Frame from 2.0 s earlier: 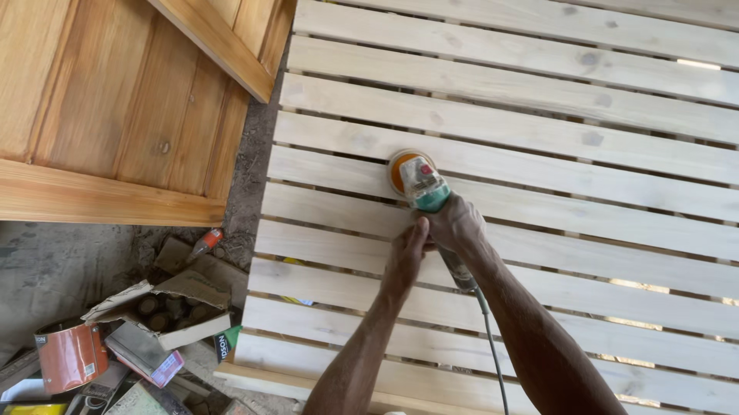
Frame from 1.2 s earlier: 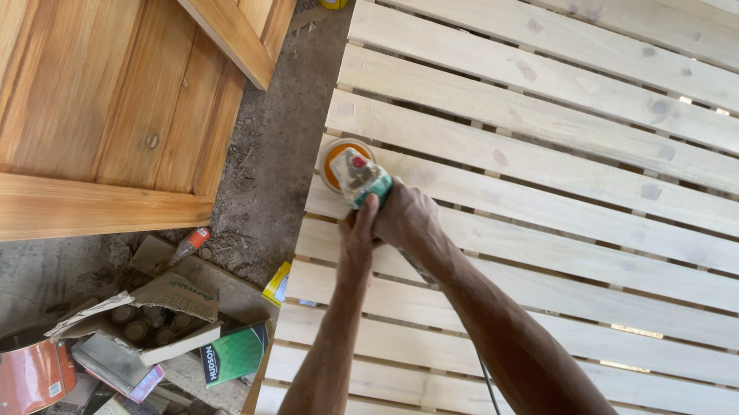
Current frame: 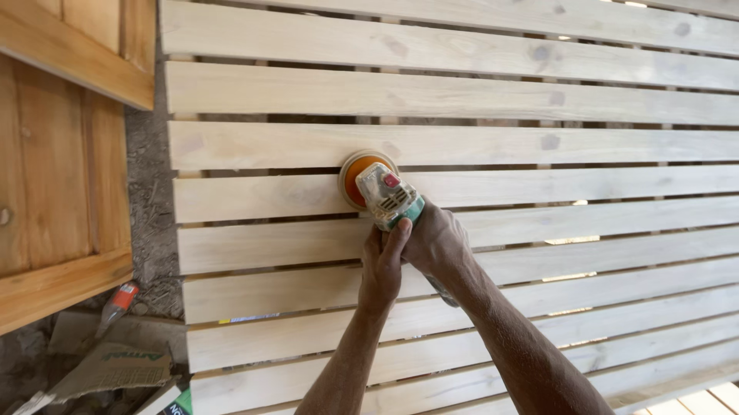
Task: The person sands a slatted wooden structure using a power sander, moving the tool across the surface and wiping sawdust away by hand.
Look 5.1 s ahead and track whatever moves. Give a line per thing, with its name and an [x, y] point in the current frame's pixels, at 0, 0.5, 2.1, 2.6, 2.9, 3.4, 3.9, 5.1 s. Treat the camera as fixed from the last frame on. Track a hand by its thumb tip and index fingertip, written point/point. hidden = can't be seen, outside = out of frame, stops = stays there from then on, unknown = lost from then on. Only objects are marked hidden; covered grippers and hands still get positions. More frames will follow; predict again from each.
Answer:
teal corded power sander with orange disc: [401, 210] [523, 198] outside [715, 215] outside [701, 184] [714, 181] [353, 190]
left hand: [403, 220]/[407, 207] [539, 202]/[521, 198] [470, 157]/[420, 133] [566, 176]/[531, 130] [574, 167]/[530, 122] [571, 176]/[550, 119] [566, 166]/[538, 114] [347, 212]/[368, 212]
right hand: [393, 226]/[405, 218] [507, 209]/[514, 219] [726, 220]/[731, 204] [699, 224]/[696, 215] [718, 215]/[710, 212] [686, 198]/[683, 189] [693, 190]/[687, 186] [346, 211]/[369, 198]

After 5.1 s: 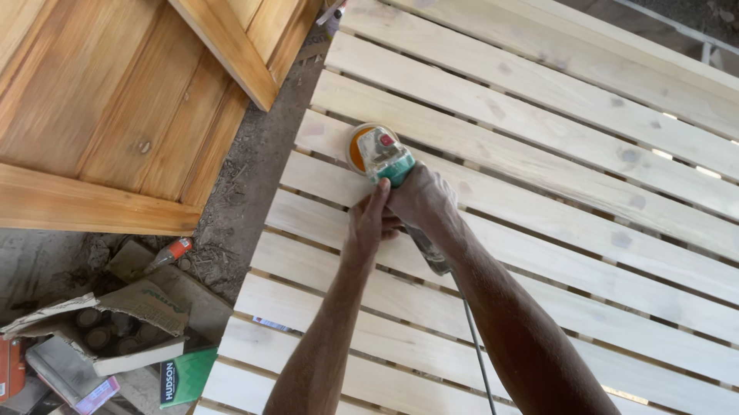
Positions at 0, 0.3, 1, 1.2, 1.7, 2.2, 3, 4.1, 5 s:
teal corded power sander with orange disc: [395, 173] [345, 158] [355, 164] [366, 168] [435, 198] [543, 250] [359, 152] [678, 285] outside
left hand: [382, 182]/[399, 201] [338, 162]/[359, 181] [342, 167]/[365, 173] [347, 170]/[370, 173] [424, 196]/[439, 196] [542, 248]/[532, 255] [356, 155]/[370, 147] [702, 286]/[669, 286] [671, 306]/[668, 287]
right hand: [381, 187]/[405, 190] [343, 180]/[368, 180] [350, 182]/[370, 188] [351, 184]/[369, 188] [424, 210]/[432, 215] [517, 250]/[521, 250] [352, 168]/[375, 169] [655, 286]/[645, 296] outside

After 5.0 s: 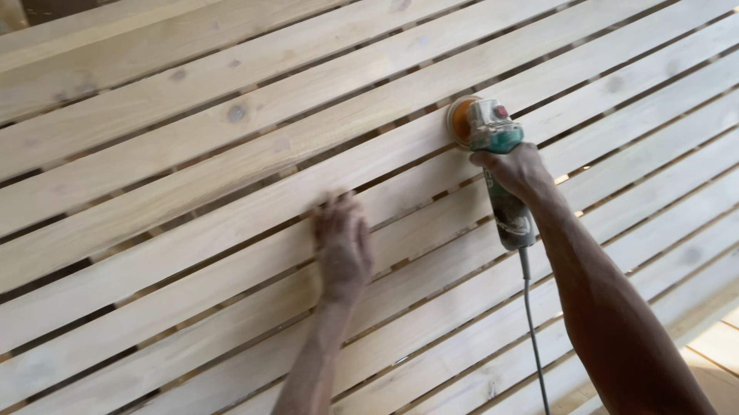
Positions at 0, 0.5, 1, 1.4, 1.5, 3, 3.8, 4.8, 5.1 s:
teal corded power sander with orange disc: [497, 143] [303, 217] [498, 150] [595, 123] [570, 124] [584, 100] [597, 126] [416, 151] [275, 212]
left hand: [364, 217]/[358, 200] [207, 229]/[150, 217] [183, 248]/[116, 251] [181, 250]/[148, 249] unknown
right hand: [473, 161]/[476, 147] [313, 240]/[332, 212] [479, 170]/[487, 159] [566, 134]/[574, 107] [545, 141]/[545, 118] [564, 120]/[568, 109] [579, 138]/[586, 123] [404, 177]/[409, 164] [270, 242]/[289, 229]

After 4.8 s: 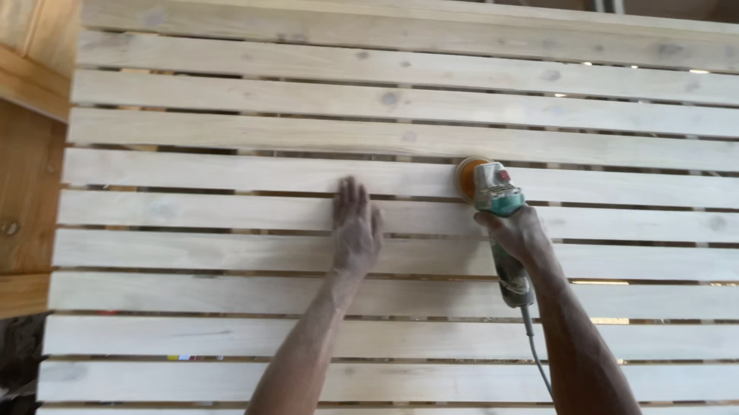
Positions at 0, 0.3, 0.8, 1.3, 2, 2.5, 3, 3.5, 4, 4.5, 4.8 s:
teal corded power sander with orange disc: [501, 205] [360, 191] [183, 199] [196, 195] [209, 197] [164, 194] [227, 206] [218, 203] [402, 193] [553, 206] [640, 219]
left hand: [376, 206]/[358, 182] [327, 219]/[340, 228] [164, 213]/[203, 221] [176, 203]/[211, 206] [190, 204]/[218, 199] [151, 205]/[179, 198] [218, 214]/[234, 211] [191, 206]/[222, 201] [387, 194]/[398, 202] [406, 186]/[381, 155] [388, 178]/[346, 142]
right hand: [480, 221]/[487, 214] [343, 213]/[361, 211] [170, 218]/[204, 215] [188, 213]/[210, 214] [200, 213]/[224, 215] [165, 213]/[188, 213] [212, 220]/[237, 224] [211, 215]/[233, 221] [387, 204]/[401, 219] [529, 217]/[536, 215] [614, 226]/[618, 223]

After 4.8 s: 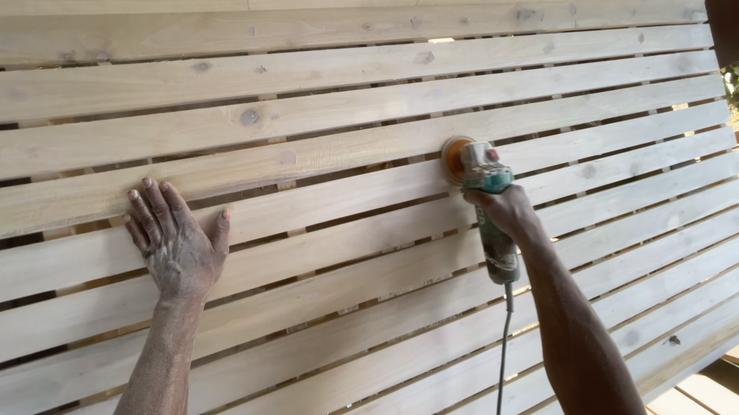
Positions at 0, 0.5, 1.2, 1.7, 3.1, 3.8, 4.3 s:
teal corded power sander with orange disc: [487, 183] [534, 162] [531, 165] [575, 149] [79, 244] outside outside
left hand: [224, 217]/[161, 188] [252, 208]/[187, 169] [267, 194]/[212, 156] [265, 183]/[202, 147] [42, 282]/[112, 291] outside outside
right hand: [467, 197]/[473, 191] [514, 174]/[526, 158] [513, 181]/[516, 168] [559, 158]/[575, 141] [76, 273]/[125, 257] outside outside

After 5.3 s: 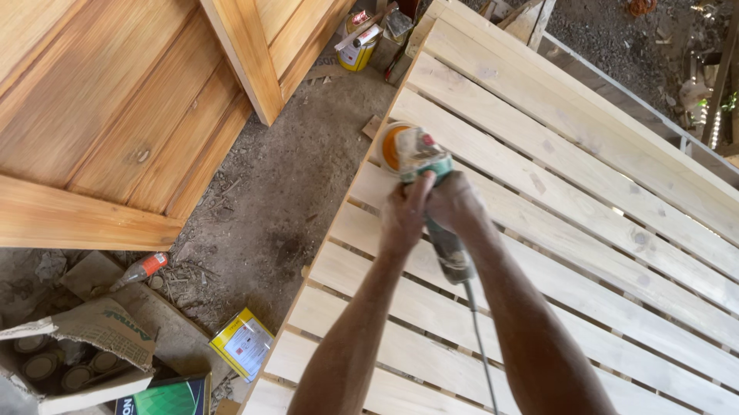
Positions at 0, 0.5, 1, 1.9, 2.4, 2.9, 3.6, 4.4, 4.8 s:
teal corded power sander with orange disc: [428, 172] [470, 201] [431, 167] [592, 264] [536, 220] [594, 265] [503, 212] [660, 302] [570, 236]
left hand: [424, 176]/[428, 184] [473, 204]/[469, 209] [421, 174]/[428, 184] [594, 268]/[578, 278] [537, 226]/[536, 226] [602, 269]/[588, 274] [498, 216]/[499, 226] [666, 302]/[637, 303] [574, 242]/[563, 243]
right hand: [413, 188]/[426, 195] [457, 214]/[463, 223] [428, 185]/[433, 196] [565, 264]/[561, 273] [527, 230]/[525, 233] [574, 268]/[571, 276] [505, 225]/[507, 238] [641, 300]/[634, 310] [570, 247]/[566, 260]

